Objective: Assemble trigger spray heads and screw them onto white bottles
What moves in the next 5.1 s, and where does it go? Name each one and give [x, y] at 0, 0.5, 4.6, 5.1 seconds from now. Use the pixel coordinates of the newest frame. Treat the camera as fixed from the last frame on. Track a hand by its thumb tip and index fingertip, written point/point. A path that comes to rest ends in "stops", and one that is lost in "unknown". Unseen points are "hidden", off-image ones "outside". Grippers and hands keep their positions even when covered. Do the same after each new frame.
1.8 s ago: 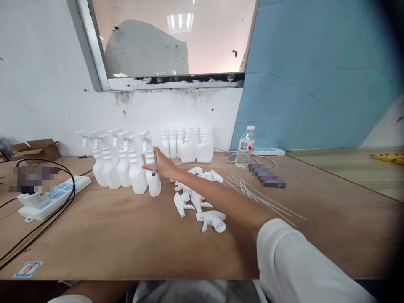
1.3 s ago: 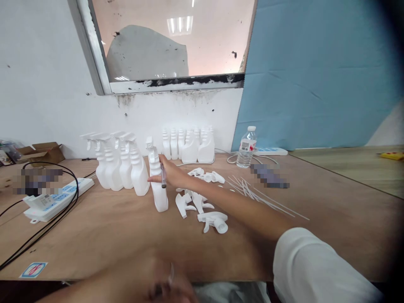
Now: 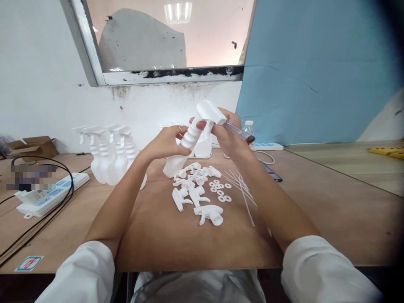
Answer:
clear-handled screwdriver: [239, 132] [237, 132] hidden [257, 157]
white plastic bottle: [179, 155] [182, 147] [204, 143] [204, 143]
white trigger spray head: [209, 113] [211, 112] [251, 145] [242, 152]
left hand: [190, 151]/[193, 140] [190, 143]/[191, 131] unknown
right hand: [198, 121]/[202, 122] [200, 121]/[201, 118] [245, 148]/[256, 155] [240, 156]/[241, 156]

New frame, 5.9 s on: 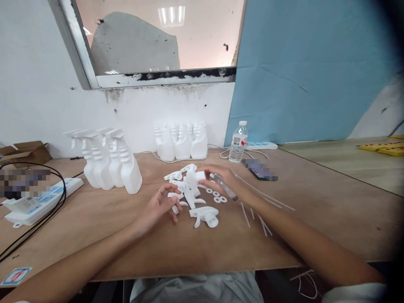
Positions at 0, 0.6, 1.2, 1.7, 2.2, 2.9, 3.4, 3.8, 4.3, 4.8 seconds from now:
clear-handled screwdriver: [224, 187] [225, 201] [209, 216] [209, 215] [210, 207] [211, 233] [230, 185] [242, 167] [242, 162] [242, 161]
white trigger spray head: [193, 178] [173, 201] [174, 208] [174, 209] [170, 211] [172, 213] [172, 205] [158, 188] [173, 208] [171, 217]
left hand: [177, 195]/[178, 189] [170, 196]/[177, 197] [178, 194]/[175, 201] [179, 197]/[175, 202] [175, 195]/[172, 205] [178, 196]/[180, 211] [171, 190]/[176, 201] [157, 184]/[158, 182] [177, 207]/[176, 199] [137, 164]/[130, 171]
right hand: [200, 182]/[197, 175] [199, 190]/[184, 189] [188, 207]/[192, 213] [186, 210]/[193, 215] [184, 208]/[192, 214] [185, 221]/[182, 226] [210, 174]/[210, 174] [220, 160]/[223, 162] stops

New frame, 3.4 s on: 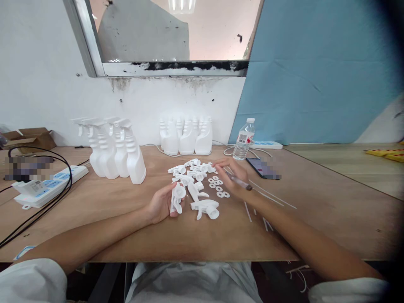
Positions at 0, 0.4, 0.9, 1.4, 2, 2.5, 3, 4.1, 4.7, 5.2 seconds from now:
clear-handled screwdriver: [237, 180] [250, 163] [250, 159] [250, 157] [244, 159] [228, 165] [226, 167] [265, 149] [296, 151] [287, 154]
white trigger spray head: [177, 197] [164, 179] [178, 199] [177, 209] stops
white plastic bottle: [136, 162] [136, 162] [136, 162] [136, 162] [143, 159] [164, 162] [166, 163] [175, 156] [213, 141] [213, 143]
white trigger spray head: [124, 125] [124, 125] [124, 125] [124, 125] [139, 125] [210, 172] [215, 179] [251, 141] [287, 142] [279, 147]
thin white dip tube: hidden hidden hidden hidden hidden hidden hidden [228, 141] [273, 105] [261, 111]
left hand: [178, 182]/[181, 193] [164, 175]/[164, 173] [182, 199]/[182, 191] [144, 155]/[137, 161] [147, 168]/[135, 167] [156, 169]/[160, 161] [160, 173]/[163, 168] [170, 142]/[168, 149] [211, 145]/[206, 143] [207, 149]/[204, 145]
right hand: [217, 168]/[217, 168] [227, 156]/[230, 158] [229, 155]/[232, 157] [228, 155]/[233, 158] [230, 150]/[232, 159] [219, 158]/[212, 167] [209, 169]/[205, 175] [243, 153]/[248, 154] [279, 142]/[293, 142] [269, 146]/[282, 144]

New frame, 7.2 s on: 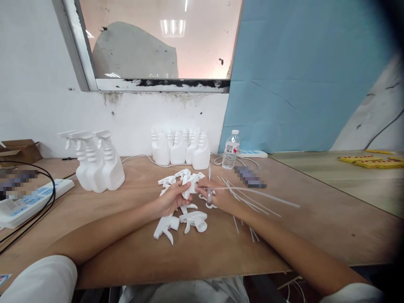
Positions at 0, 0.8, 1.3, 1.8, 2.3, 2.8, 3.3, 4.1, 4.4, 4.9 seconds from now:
clear-handled screwdriver: [210, 194] [243, 196] [238, 178] [238, 174] [234, 200] [224, 214] [222, 212] [221, 209] [223, 206] [218, 205]
white trigger spray head: [191, 183] [164, 159] [211, 242] [191, 209] [186, 202] [188, 206] [185, 207] [189, 212] [189, 208] [187, 209]
thin white dip tube: [252, 191] [295, 231] [249, 201] hidden hidden hidden hidden hidden hidden hidden
left hand: [193, 184]/[191, 186] [172, 156]/[167, 160] [216, 233]/[214, 234] [198, 203]/[194, 202] [188, 190]/[189, 197] [196, 196]/[188, 197] [193, 199]/[186, 199] [197, 208]/[193, 200] [197, 204]/[190, 198] [193, 204]/[188, 200]
right hand: [198, 190]/[196, 191] [225, 176]/[234, 185] [233, 176]/[229, 176] [230, 172]/[227, 168] [216, 193]/[209, 194] [201, 207]/[207, 210] [201, 205]/[204, 215] [201, 214]/[207, 216] [199, 207]/[206, 212] [196, 205]/[204, 210]

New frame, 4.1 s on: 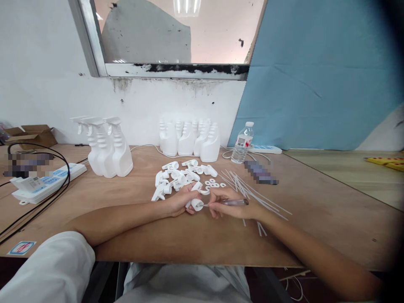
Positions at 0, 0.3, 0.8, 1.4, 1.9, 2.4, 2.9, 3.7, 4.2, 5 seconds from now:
clear-handled screwdriver: [230, 202] [232, 198] [228, 197] [227, 218] [220, 219] [224, 218] [239, 200] [240, 191] [236, 192] [232, 188]
white trigger spray head: [196, 202] [196, 199] [193, 199] [190, 194] [190, 194] [190, 195] [193, 196] [194, 199] [189, 205] [189, 205]
white plastic bottle: [122, 157] [122, 157] [122, 157] [122, 157] [122, 157] [122, 157] [122, 157] [122, 157] [122, 157] [128, 172]
white trigger spray head: [114, 122] [114, 122] [114, 122] [114, 122] [114, 122] [114, 122] [114, 122] [114, 122] [119, 120] [130, 114]
left hand: [205, 199]/[200, 191] [204, 195]/[198, 188] [201, 195]/[196, 190] [195, 189]/[194, 189] [195, 189]/[193, 190] [196, 188]/[193, 190] [198, 187]/[195, 191] [200, 187]/[205, 176] [117, 117]/[109, 113] [117, 101]/[112, 100]
right hand: [209, 205]/[214, 207] [207, 198]/[214, 203] [205, 195]/[211, 201] [207, 207]/[205, 211] [203, 206]/[199, 208] [202, 204]/[193, 201] [222, 184]/[214, 183] [225, 179]/[220, 179] [222, 180]/[217, 181] [218, 178]/[211, 178]

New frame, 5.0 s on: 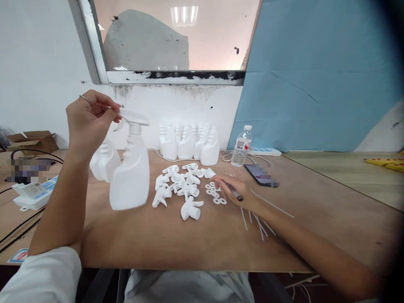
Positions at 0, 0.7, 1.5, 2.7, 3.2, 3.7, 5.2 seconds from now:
clear-handled screwdriver: [234, 191] [260, 130] [272, 138] hidden [401, 109] [327, 111] [228, 129]
white plastic bottle: [131, 177] [191, 152] [173, 150] [181, 138] [195, 148] [196, 148] [195, 152]
white trigger spray head: [132, 120] [225, 113] [245, 121] hidden [353, 94] [295, 104] [203, 119]
thin white dip tube: hidden hidden hidden hidden [266, 86] [233, 104] [244, 162]
left hand: [120, 108]/[116, 108] [208, 119]/[201, 92] [164, 165]/[184, 150] [180, 133]/[187, 137] [206, 148]/[190, 138] [197, 152]/[193, 143] [209, 125]/[203, 115]
right hand: [219, 181]/[212, 182] [213, 129]/[222, 135] [223, 143]/[220, 132] unknown

